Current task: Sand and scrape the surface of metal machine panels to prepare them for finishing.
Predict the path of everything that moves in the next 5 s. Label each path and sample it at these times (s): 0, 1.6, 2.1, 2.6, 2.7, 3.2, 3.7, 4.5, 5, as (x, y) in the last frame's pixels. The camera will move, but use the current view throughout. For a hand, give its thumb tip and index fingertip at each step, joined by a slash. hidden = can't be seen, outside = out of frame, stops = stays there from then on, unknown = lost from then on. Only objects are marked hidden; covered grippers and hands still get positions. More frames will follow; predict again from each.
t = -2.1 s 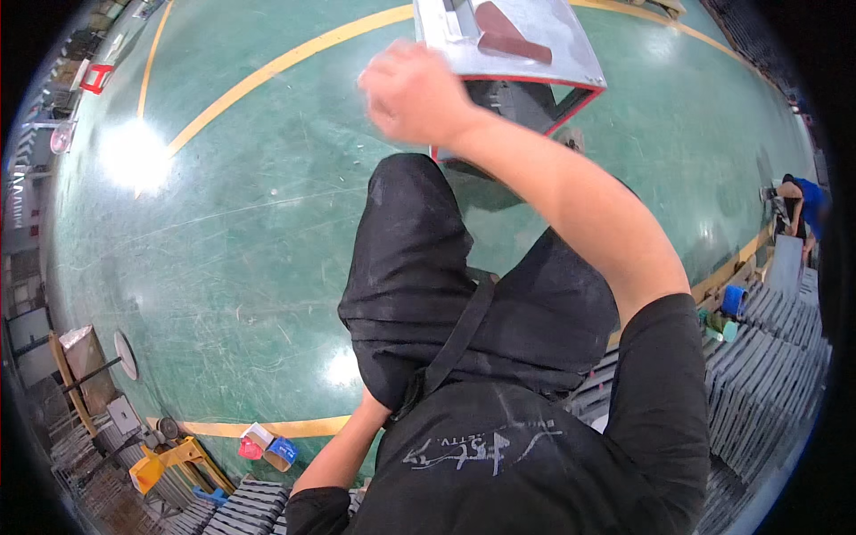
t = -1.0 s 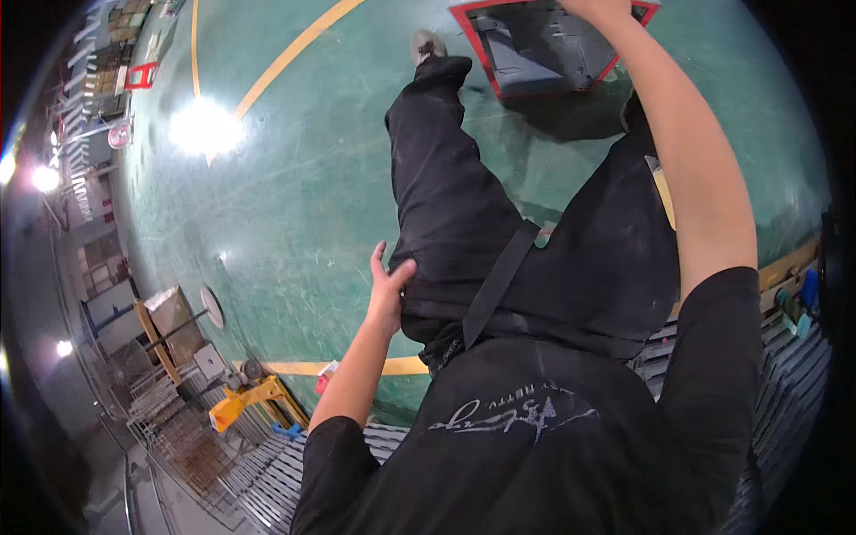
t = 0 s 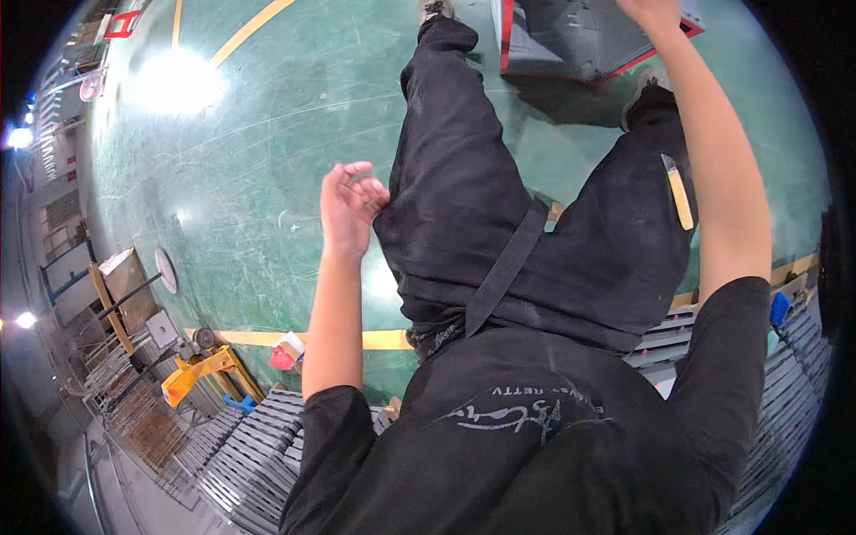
grey metal box housing with red trim: (586, 33) (556, 73) (568, 72) (581, 71) (586, 75) (598, 112) (613, 119) (615, 99) (622, 82)
folded brown sandpaper strip: hidden hidden hidden hidden hidden (693, 99) (653, 151) (552, 129) (562, 121)
left hand: (343, 170)/(366, 169) outside unknown

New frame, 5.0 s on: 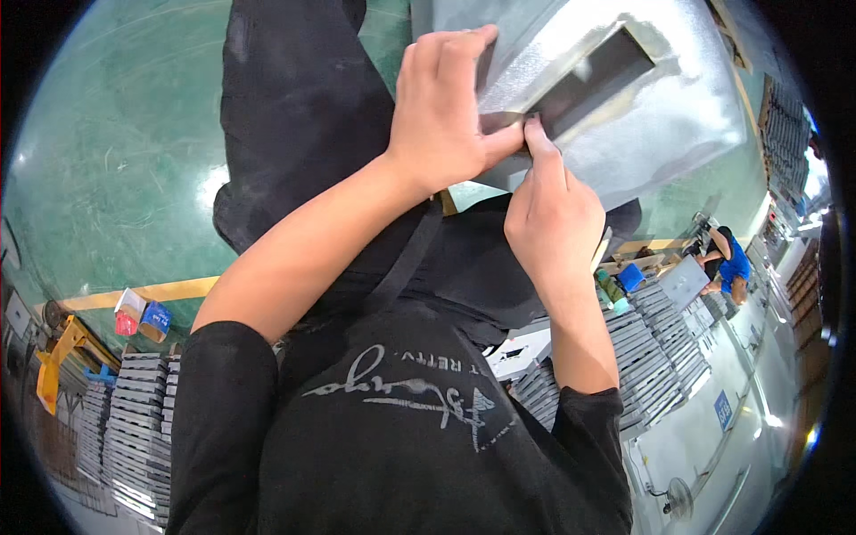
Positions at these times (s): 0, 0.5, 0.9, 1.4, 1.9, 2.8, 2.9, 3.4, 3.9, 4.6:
grey metal box housing with red trim: (602, 94) (601, 104) (600, 104) (600, 103) (592, 87) (591, 78) (591, 75) (585, 79) (589, 83) (599, 90)
folded brown sandpaper strip: (534, 120) (525, 140) (549, 218) (572, 163) (551, 141) (543, 137) (540, 129) (548, 138) (531, 123) (533, 117)
right hand: (539, 181)/(539, 125) (535, 185)/(534, 135) (553, 239)/(575, 194) (564, 166)/(578, 154) (557, 156)/(571, 159) (559, 166)/(566, 161) (559, 161)/(562, 154) (555, 158)/(565, 156) (553, 149)/(557, 140) (552, 140)/(559, 134)

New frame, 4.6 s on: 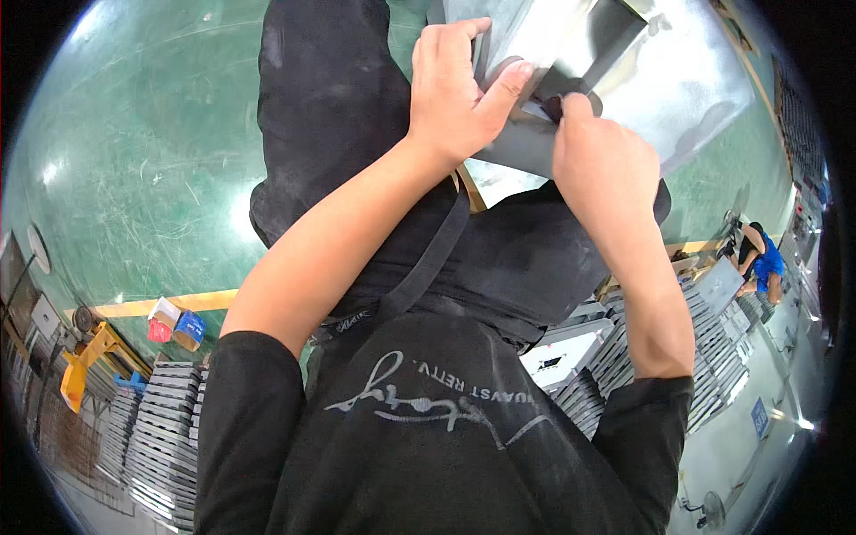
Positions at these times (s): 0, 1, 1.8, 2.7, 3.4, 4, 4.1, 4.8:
folded brown sandpaper strip: (552, 108) (541, 116) (547, 116) (543, 129) (547, 115) (551, 122) (539, 109) (545, 112)
right hand: (573, 129)/(579, 124) (560, 144)/(559, 132) (574, 145)/(573, 135) (562, 156)/(565, 154) (573, 141)/(573, 134) (575, 152)/(575, 145) (570, 147)/(570, 141) (575, 145)/(574, 135)

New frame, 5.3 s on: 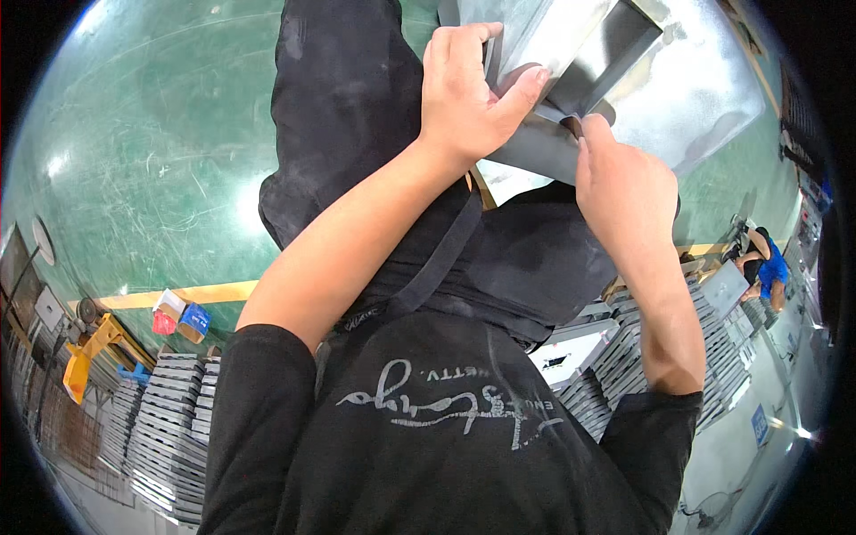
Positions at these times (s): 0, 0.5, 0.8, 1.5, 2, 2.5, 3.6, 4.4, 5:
grey metal box housing with red trim: (615, 78) (612, 79) (616, 80) (618, 76) (613, 72) (617, 70) (594, 57) (589, 53) (574, 53)
folded brown sandpaper strip: (574, 127) (600, 167) (592, 147) (571, 113) (589, 101) hidden hidden hidden (657, 266)
left hand: (538, 80)/(496, 33) (541, 77)/(498, 31) (540, 78)/(497, 32) (540, 80)/(496, 33) (539, 78)/(499, 32) (516, 79)/(485, 35) (470, 75)/(449, 47) (461, 73)/(446, 45) (458, 61)/(432, 25)
right hand: (592, 152)/(592, 141) (606, 182)/(610, 177) (601, 172)/(610, 170) (590, 140)/(593, 125) (603, 133)/(603, 105) (575, 138)/(585, 116) (510, 140)/(528, 123) (513, 140)/(526, 130) (644, 264)/(655, 262)

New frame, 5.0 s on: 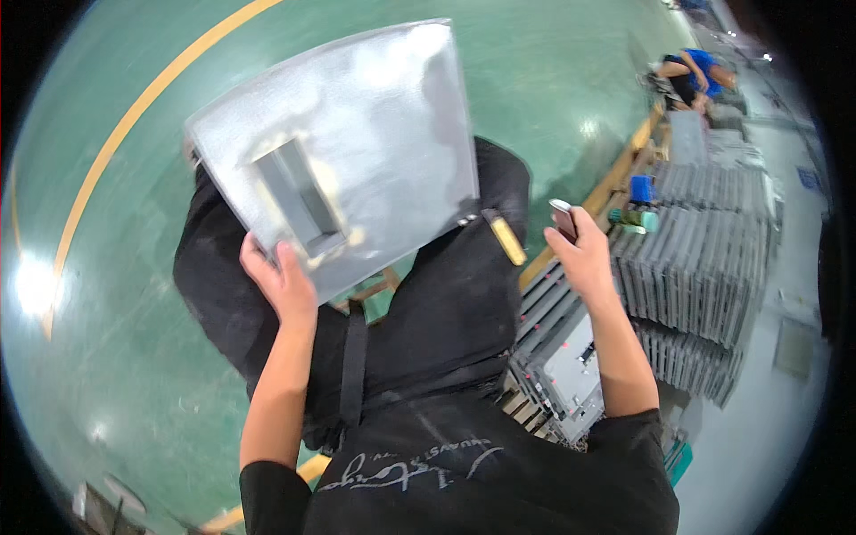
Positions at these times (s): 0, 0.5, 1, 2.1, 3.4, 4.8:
grey metal box housing with red trim: (345, 154) (338, 173) (343, 153) (343, 142) (343, 141) (336, 155)
folded brown sandpaper strip: (564, 221) (517, 239) (350, 245) (293, 275) (292, 268) (155, 199)
yellow-handled scraper knife: (504, 237) (503, 243) (332, 267) (281, 259) (312, 200) (333, 57)
left hand: (282, 243)/(255, 231) (281, 251)/(259, 230) (303, 264)/(268, 260) (308, 272)/(258, 257) (311, 259)/(298, 247) (198, 177)/(195, 188)
right hand: (549, 232)/(561, 219) (511, 247)/(519, 233) (329, 262)/(323, 241) (280, 286)/(275, 273) (305, 214)/(298, 199) (314, 57)/(319, 49)

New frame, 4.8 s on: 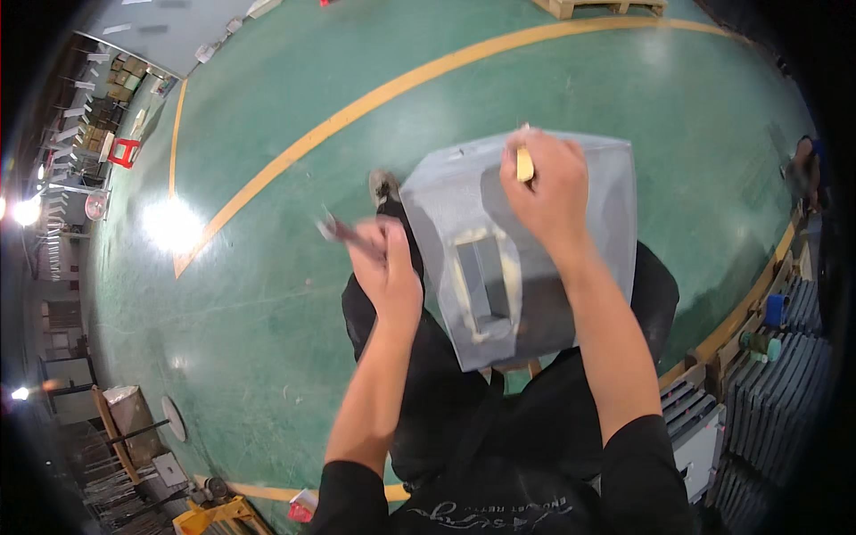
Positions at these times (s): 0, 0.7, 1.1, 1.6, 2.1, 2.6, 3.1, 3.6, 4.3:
grey metal box housing with red trim: (515, 247) (522, 252) (522, 263) (527, 267) (532, 262) (532, 258) (525, 261) (515, 250) (522, 238)
folded brown sandpaper strip: (348, 235) (374, 131) hidden hidden hidden hidden hidden (434, 114) (392, 63)
yellow-handled scraper knife: (524, 160) (554, 334) (500, 360) (482, 355) (479, 320) (492, 337) (591, 292) (558, 250) (535, 207)
left hand: (391, 231)/(387, 239) (400, 150)/(386, 153) (389, 139)/(377, 139) (391, 139)/(380, 143) (402, 135)/(390, 137) (412, 129)/(401, 127) (428, 122)/(411, 119) (432, 119)/(407, 117) (461, 112)/(439, 104)
right hand: (507, 155)/(512, 150) (539, 330)/(546, 306) (486, 360)/(491, 343) (465, 351)/(479, 337) (451, 312)/(466, 313) (499, 346)/(487, 313) (587, 308)/(577, 301) (557, 267)/(552, 254) (553, 229)/(547, 219)

